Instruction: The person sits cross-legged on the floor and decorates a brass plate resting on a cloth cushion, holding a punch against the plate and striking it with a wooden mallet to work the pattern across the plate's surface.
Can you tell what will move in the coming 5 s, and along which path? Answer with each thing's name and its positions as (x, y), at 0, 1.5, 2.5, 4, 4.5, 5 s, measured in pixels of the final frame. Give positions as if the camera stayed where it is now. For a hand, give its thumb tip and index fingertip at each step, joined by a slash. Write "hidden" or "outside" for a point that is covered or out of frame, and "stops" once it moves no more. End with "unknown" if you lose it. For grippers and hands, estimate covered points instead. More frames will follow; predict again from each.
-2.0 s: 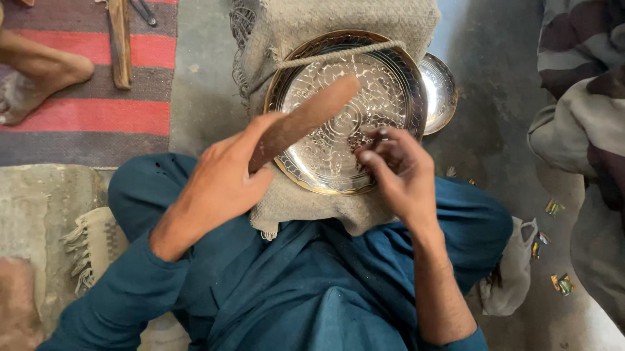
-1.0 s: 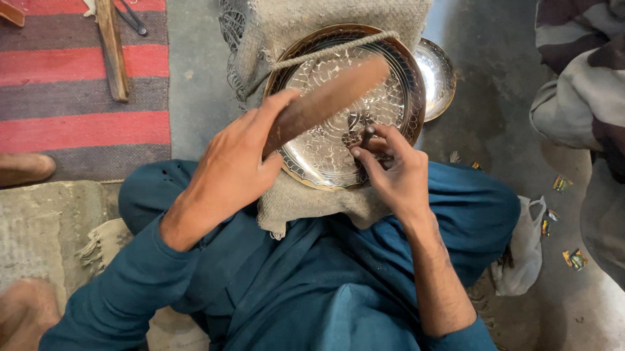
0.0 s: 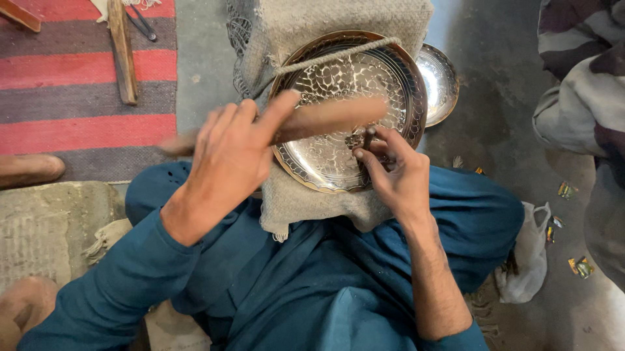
wooden mallet stick: (278, 127) (294, 126) (294, 118) (313, 98) (268, 110) (306, 104)
left hand: (266, 143)/(290, 93) (274, 149)/(300, 97) (273, 140)/(303, 91) (275, 122)/(313, 79) (269, 124)/(305, 85) (270, 123)/(302, 82)
right hand: (359, 152)/(369, 129) (366, 154)/(380, 136) (363, 156)/(374, 139) stops

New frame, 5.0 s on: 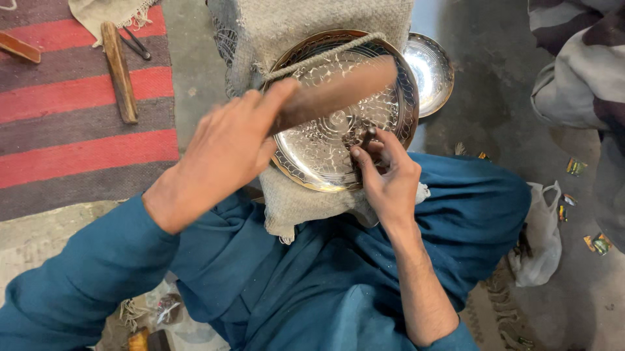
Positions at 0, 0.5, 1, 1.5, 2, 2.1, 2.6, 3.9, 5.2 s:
wooden mallet stick: (298, 107) (259, 113) (256, 112) (278, 121) (281, 103) (309, 92) (294, 102) (283, 106) (207, 178)
small metal punch: (366, 140) (366, 142) (371, 144) (368, 148) (365, 150) (367, 148) (367, 145) (365, 144) (378, 132)
left hand: (265, 129)/(291, 86) (265, 125)/(291, 81) (255, 124)/(283, 83) (263, 143)/(290, 91) (279, 115)/(317, 71) (278, 114)/(312, 75) (271, 125)/(305, 70) (271, 117)/(307, 70) (228, 194)/(213, 172)
right hand: (356, 149)/(369, 130) (355, 150)/(369, 130) (361, 149)/(369, 133) (356, 154)/(367, 143) (354, 155)/(368, 146) (353, 154)/(367, 144) (354, 151)/(368, 140) (355, 150)/(368, 135) (368, 140)/(380, 120)

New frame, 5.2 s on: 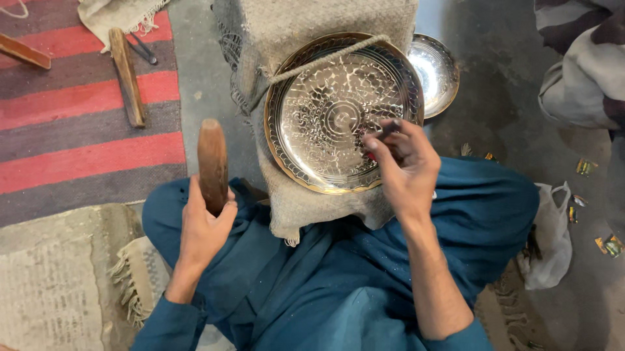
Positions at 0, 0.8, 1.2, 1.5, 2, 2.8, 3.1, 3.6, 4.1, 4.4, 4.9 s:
wooden mallet stick: (213, 180) (270, 127) (282, 114) (287, 112) (264, 113) (288, 97) (259, 110) (284, 98) (283, 113) (282, 110) (268, 111)
small metal punch: (383, 134) (362, 131) (362, 131) (362, 131) (360, 133) (359, 132) (359, 135) (359, 130) (368, 127) (367, 128) (363, 131)
left hand: (234, 196)/(219, 174) (255, 155)/(267, 105) (267, 135)/(292, 80) (255, 123)/(296, 84) (262, 128)/(293, 79) (258, 124)/(287, 68) (255, 119)/(289, 73) (263, 114)/(293, 62) (262, 142)/(278, 89) (261, 134)/(288, 78) (266, 116)/(306, 72)
right hand: (373, 142)/(385, 122) (354, 140)/(368, 120) (352, 139)/(365, 123) (351, 139)/(364, 120) (352, 140)/(363, 120) (351, 142)/(360, 121) (352, 141)/(361, 120) (352, 139)/(360, 121) (362, 135)/(371, 115) (358, 136)/(371, 116) (356, 134)/(368, 118)

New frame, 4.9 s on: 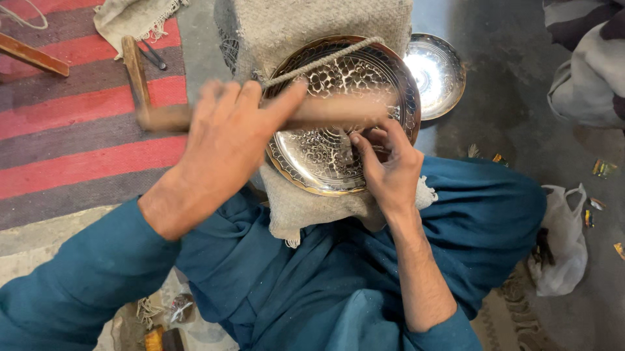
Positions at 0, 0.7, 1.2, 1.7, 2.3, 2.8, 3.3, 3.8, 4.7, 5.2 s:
wooden mallet stick: (266, 114) (279, 108) (256, 107) (297, 91) (275, 110) (275, 117) (288, 100) (283, 104) (267, 103) (306, 92)
small metal punch: (363, 133) (364, 130) (362, 134) (369, 126) (376, 132) (369, 139) (370, 137) stops
left hand: (264, 120)/(302, 76) (264, 126)/(293, 74) (260, 111)/(294, 67) (268, 120)/(296, 55) (250, 134)/(272, 86) (259, 139)/(288, 87) (272, 118)/(307, 64) (268, 119)/(302, 72) (269, 109)/(309, 71) (267, 108)/(309, 67)
right hand: (357, 136)/(369, 119) (357, 136)/(368, 118) (356, 137)/(366, 117) (360, 134)/(372, 116) (366, 139)/(375, 118) (361, 146)/(376, 128) stops

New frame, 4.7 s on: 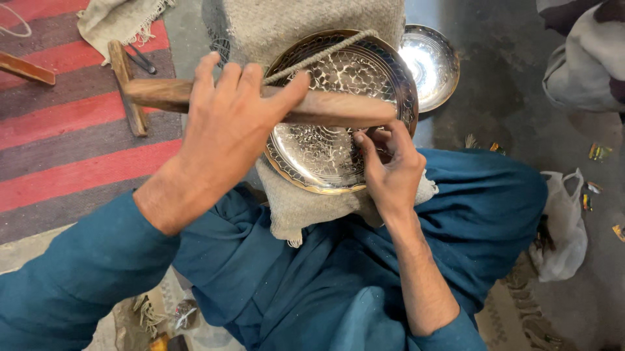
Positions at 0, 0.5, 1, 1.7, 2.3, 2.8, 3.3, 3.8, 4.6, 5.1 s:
wooden mallet stick: (262, 102) (301, 90) (256, 98) (282, 115) (299, 96) (249, 111) (253, 109) (269, 105) (251, 114) (251, 106)
left hand: (264, 109)/(303, 68) (262, 108)/(303, 64) (266, 102)/(302, 60) (264, 144)/(283, 92) (264, 134)/(290, 70) (259, 112)/(298, 74) (257, 113)/(294, 75) (261, 123)/(282, 75) (248, 112)/(284, 80) (262, 108)/(302, 65)
right hand: (360, 133)/(376, 118) (358, 135)/(374, 120) (358, 136)/(373, 118) (357, 146)/(365, 127) stops

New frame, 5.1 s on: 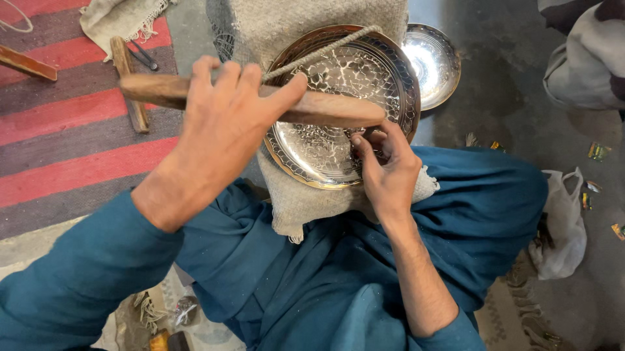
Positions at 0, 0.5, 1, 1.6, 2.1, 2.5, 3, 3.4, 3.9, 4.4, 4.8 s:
wooden mallet stick: (254, 100) (280, 135) (257, 211) (271, 187) (276, 184) (274, 181) (270, 180) (269, 181) (259, 178) (272, 181) (266, 170)
small metal punch: (366, 133) (406, 117) (339, 134) stops
left hand: (265, 103)/(305, 59) (252, 166)/(264, 116) (277, 241)/(256, 211) (274, 215)/(253, 172) (270, 205)/(261, 159) (269, 202)/(261, 160) (269, 199)/(257, 156) (264, 197)/(257, 153) (266, 197)/(251, 152) (266, 200)/(256, 152) (276, 198)/(250, 152)
right hand: (359, 139)/(370, 120) (386, 124)/(392, 109) (348, 148)/(334, 125) (343, 149)/(332, 128) (344, 146)/(335, 126) stops

